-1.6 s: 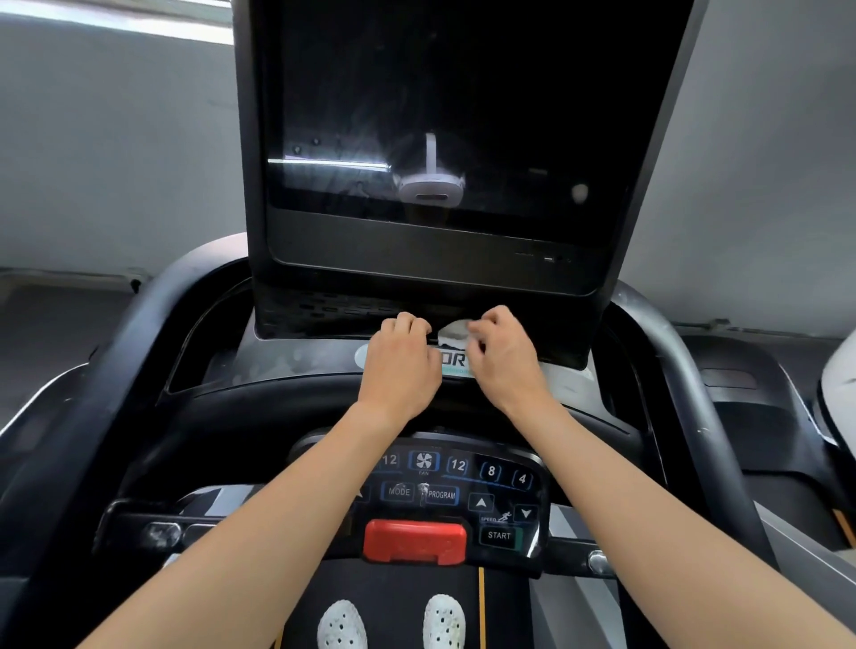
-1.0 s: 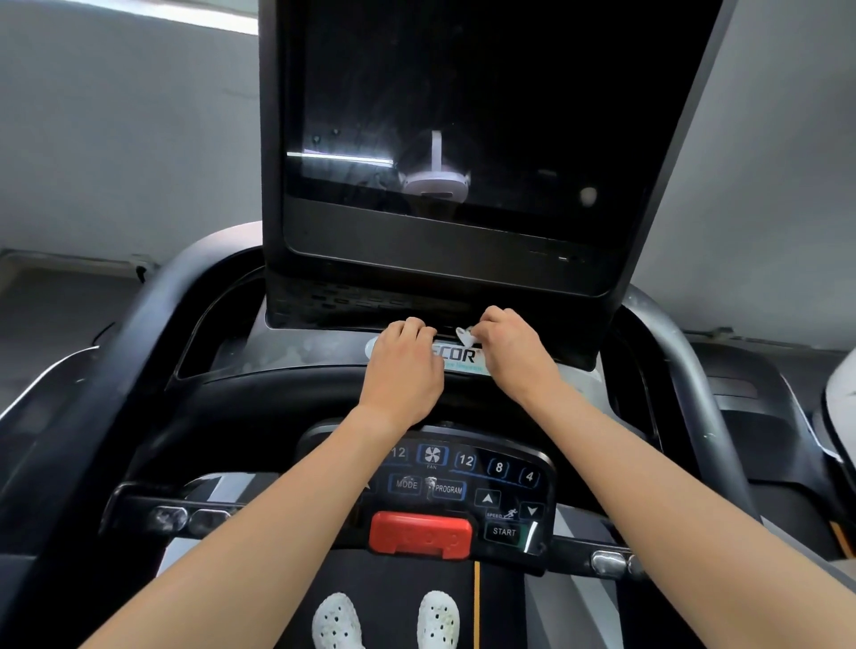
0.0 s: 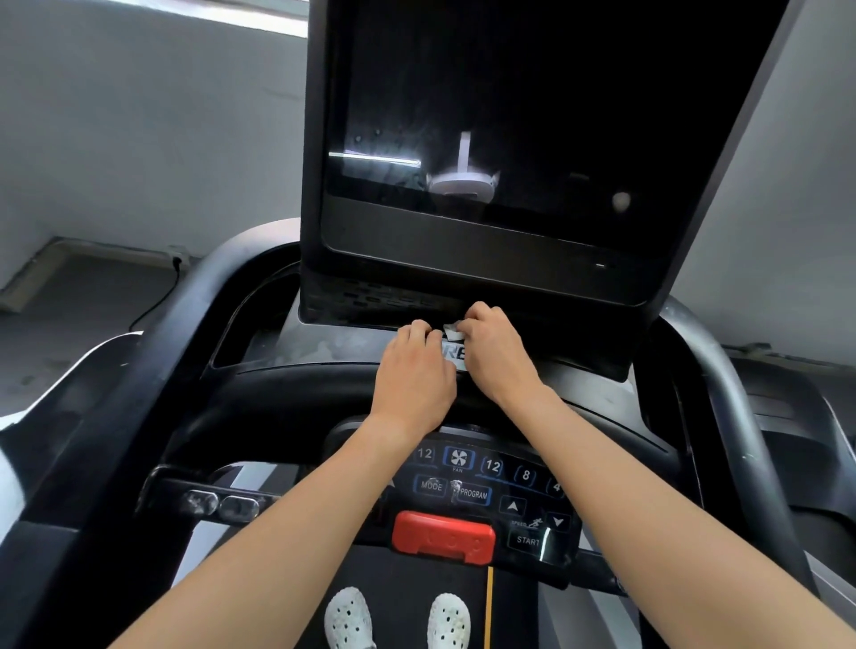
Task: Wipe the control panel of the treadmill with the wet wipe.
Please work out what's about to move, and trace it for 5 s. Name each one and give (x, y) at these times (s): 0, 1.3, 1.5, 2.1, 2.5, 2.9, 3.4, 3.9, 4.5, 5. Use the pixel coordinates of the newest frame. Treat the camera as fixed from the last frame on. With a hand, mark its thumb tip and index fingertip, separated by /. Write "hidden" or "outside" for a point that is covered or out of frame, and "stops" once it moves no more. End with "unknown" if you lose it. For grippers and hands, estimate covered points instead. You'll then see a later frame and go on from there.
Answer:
white wet wipe: (453, 331) (557, 363) (581, 369) (564, 381) (615, 396) (621, 404) (640, 399) (624, 400) (610, 397) (576, 390)
left hand: (442, 355)/(438, 341) (504, 380)/(506, 363) (503, 383)/(504, 368) (507, 388)/(505, 375) (517, 394)/(506, 374) (563, 402)/(570, 377) (573, 403)/(568, 386) (573, 400)/(567, 387) (544, 398)/(541, 379) (517, 401)/(507, 380)
right hand: (471, 335)/(457, 327) (563, 367)/(561, 376) (591, 376)/(587, 361) (569, 385)/(563, 383) (622, 405)/(609, 399) (631, 424)/(618, 422) (644, 408)/(635, 418) (634, 405)/(623, 399) (612, 407)/(605, 404) (580, 403)/(572, 397)

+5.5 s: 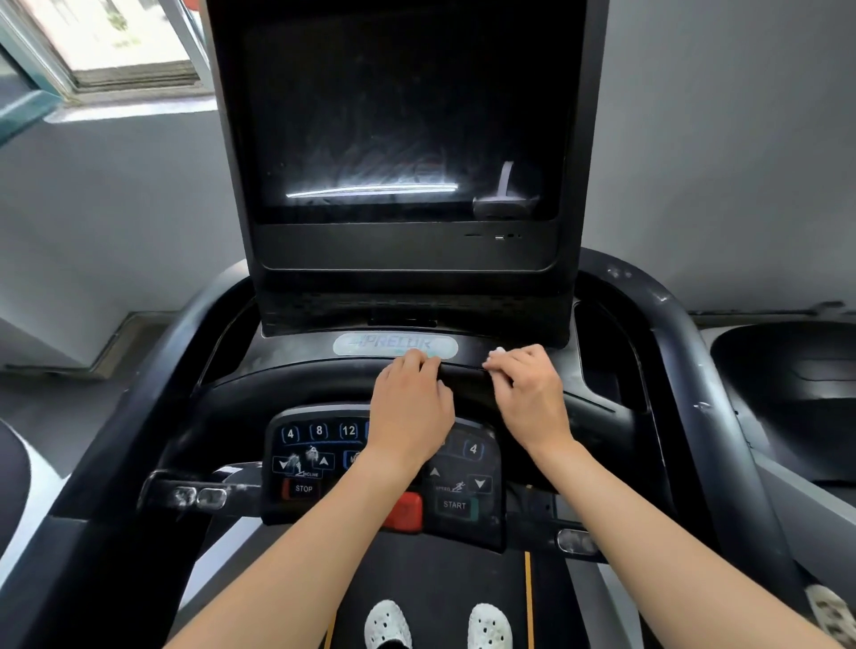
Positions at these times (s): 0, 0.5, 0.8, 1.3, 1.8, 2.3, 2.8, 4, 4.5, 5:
white wet wipe: (496, 355) (549, 375) (578, 388) (622, 413) (643, 409) (566, 409) (520, 395) (456, 396) (536, 412) (530, 440)
left hand: (435, 382)/(432, 367) (497, 386)/(490, 370) (523, 398)/(513, 383) (547, 413)/(536, 395) (548, 420)/(539, 387) (532, 414)/(535, 387) (488, 395)/(479, 384) (439, 396)/(441, 371) (501, 409)/(503, 385) (502, 416)/(502, 392)
right hand: (495, 367)/(487, 363) (547, 387)/(544, 385) (580, 396)/(569, 390) (633, 415)/(618, 419) (628, 445)/(628, 421) (577, 418)/(569, 411) (534, 399)/(523, 392) (457, 398)/(452, 396) (535, 414)/(538, 415) (540, 441)/(532, 442)

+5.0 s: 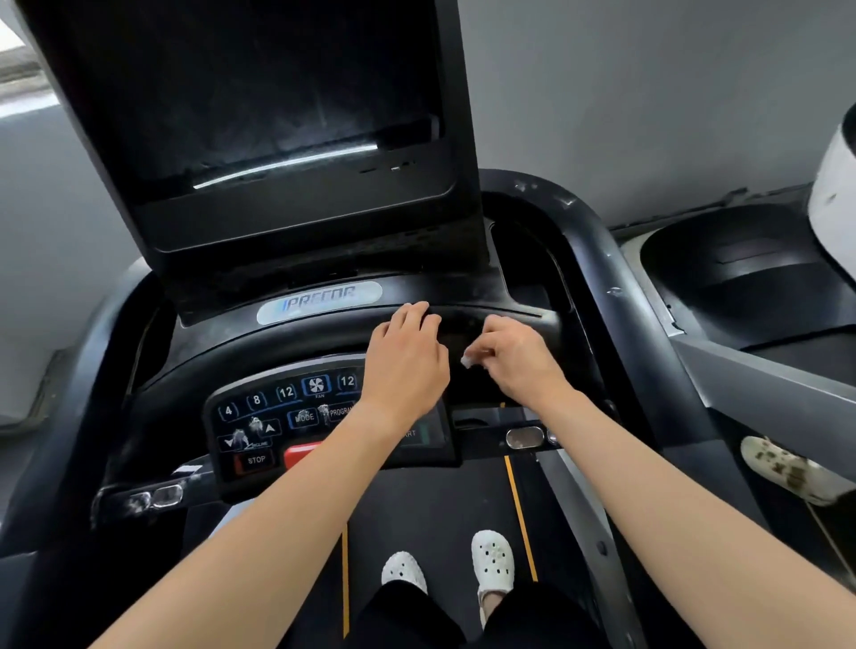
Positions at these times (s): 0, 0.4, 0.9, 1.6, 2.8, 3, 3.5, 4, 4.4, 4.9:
white wet wipe: (468, 360) (470, 355) (478, 325) (539, 337) (514, 437) (541, 433) (517, 438) (516, 440) (482, 435) (471, 442)
left hand: (433, 342)/(432, 321) (433, 345)/(432, 322) (438, 346)/(436, 319) (466, 355)/(467, 319) (465, 464)/(463, 433) (462, 461)/(468, 427) (456, 454)/(467, 431) (445, 460)/(461, 432) (452, 456)/(441, 394) (448, 459)/(442, 395)
right hand: (477, 358)/(470, 361) (482, 355)/(474, 358) (484, 327)/(478, 326) (557, 345)/(541, 347) (524, 452)/(518, 448) (562, 448)/(547, 445) (543, 447)/(524, 440) (543, 444)/(523, 443) (500, 448)/(483, 433) (493, 449)/(474, 440)

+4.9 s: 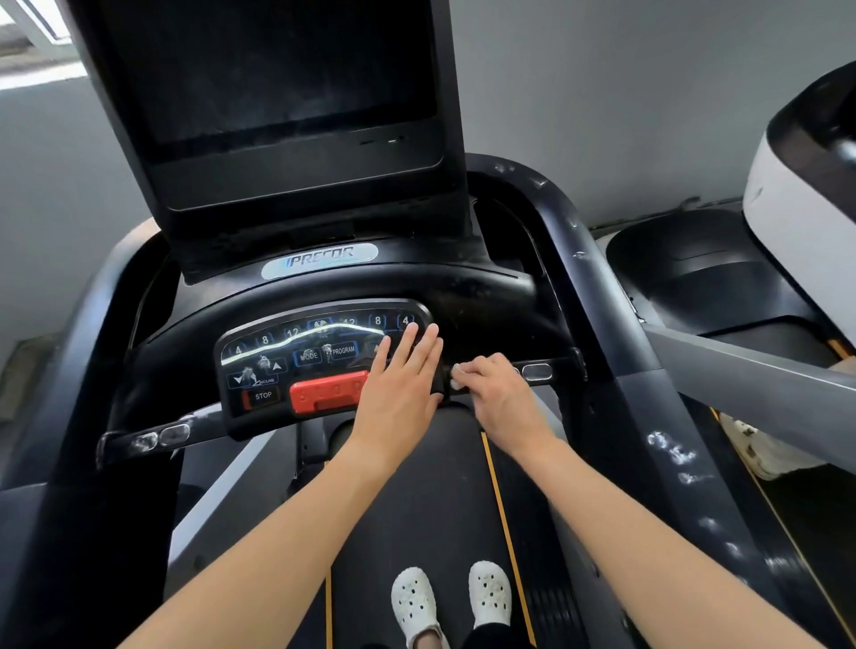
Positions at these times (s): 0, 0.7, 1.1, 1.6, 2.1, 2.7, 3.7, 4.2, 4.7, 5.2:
white wet wipe: (457, 379) (552, 374) (528, 370) (489, 371) (391, 334) (339, 332) (366, 319) (304, 328) (287, 317) (276, 321)
left hand: (438, 390)/(433, 334) (445, 393)/(435, 338) (445, 394)/(435, 339) (408, 396)/(403, 348) (320, 386)/(310, 340) (312, 373)/(285, 317) (316, 376)/(289, 321) (312, 379)/(283, 325) (293, 384)/(231, 330) (292, 383)/(232, 330)
right hand: (476, 384)/(460, 376) (567, 397)/(552, 384) (547, 382)/(528, 378) (502, 371)/(487, 369) (396, 337)/(392, 337) (343, 334)/(344, 339) (384, 318)/(369, 315) (320, 328)/(309, 324) (306, 317)/(290, 321) (295, 322)/(278, 324)

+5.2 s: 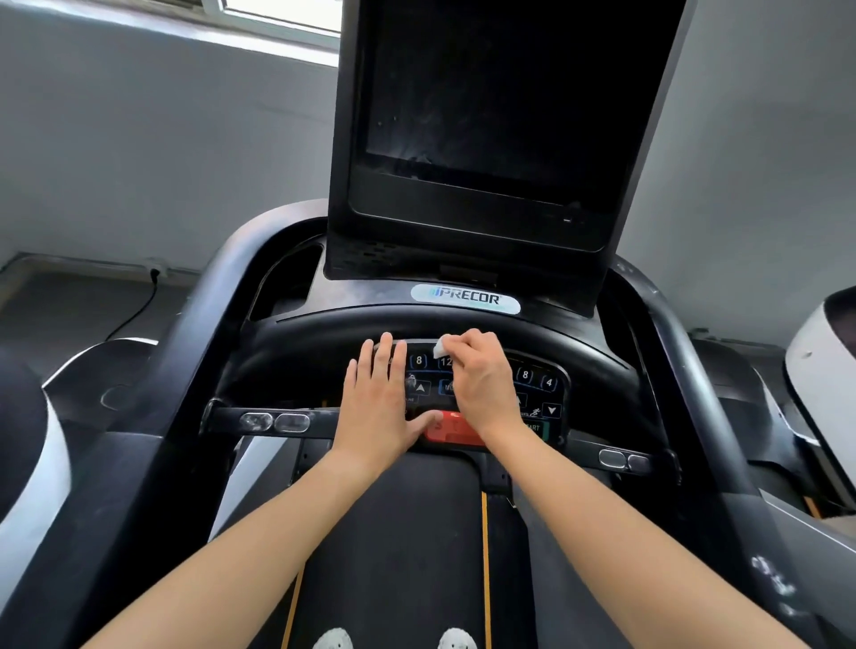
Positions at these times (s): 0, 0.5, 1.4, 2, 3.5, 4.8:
white wet wipe: (441, 348) (397, 356) (372, 390) (374, 384) (233, 423) (229, 407)
left hand: (441, 411)/(395, 342) (404, 410)/(358, 357) (382, 438)/(354, 400) (366, 443)/(353, 402) (186, 461)/(171, 426) (184, 465)/(175, 432)
right hand: (459, 354)/(443, 352) (432, 373)/(401, 359) (394, 399)/(373, 394) (398, 388)/(378, 389) (253, 427)/(233, 428) (247, 439)/(233, 426)

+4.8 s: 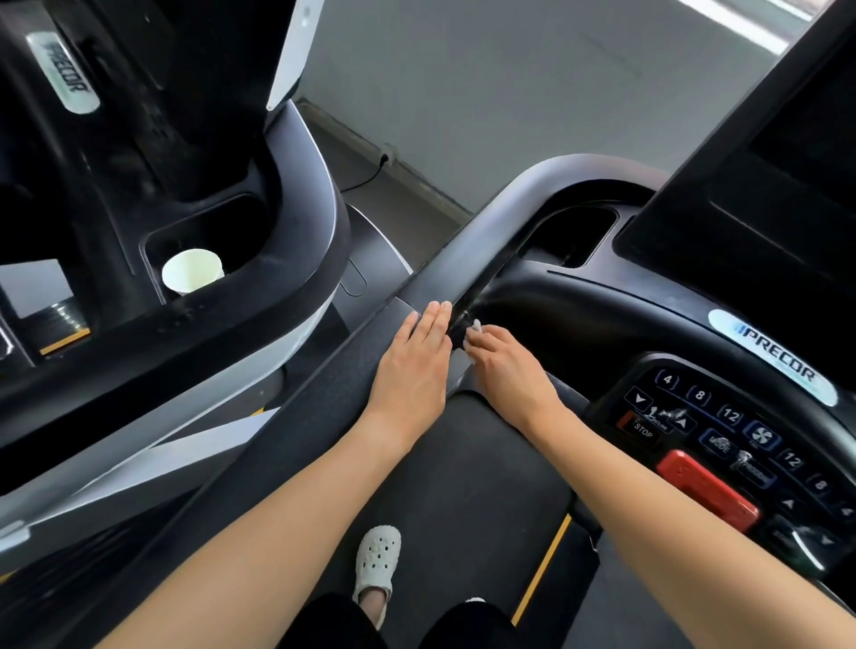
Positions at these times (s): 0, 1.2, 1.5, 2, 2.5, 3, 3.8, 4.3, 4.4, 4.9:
white wet wipe: (475, 327) (537, 364) (518, 349) (528, 357) (549, 372) (558, 370) (611, 380) (623, 367) (627, 361) (589, 393)
left hand: (440, 360)/(441, 327) (480, 386)/(483, 335) (483, 385)/(486, 335) (475, 397)/(484, 340) (486, 402)/(485, 346) (510, 413)/(531, 365) (537, 421)/(541, 374) (548, 423)/(561, 395) (549, 418)/(563, 389) (550, 417)/(570, 373)
right hand: (476, 363)/(469, 344) (545, 396)/(535, 377) (525, 383)/(505, 365) (522, 384)/(509, 379) (552, 408)/(537, 392) (569, 412)/(547, 386) (615, 411)/(604, 397) (631, 405)/(610, 381) (633, 398)/(617, 373) (613, 421)/(591, 386)

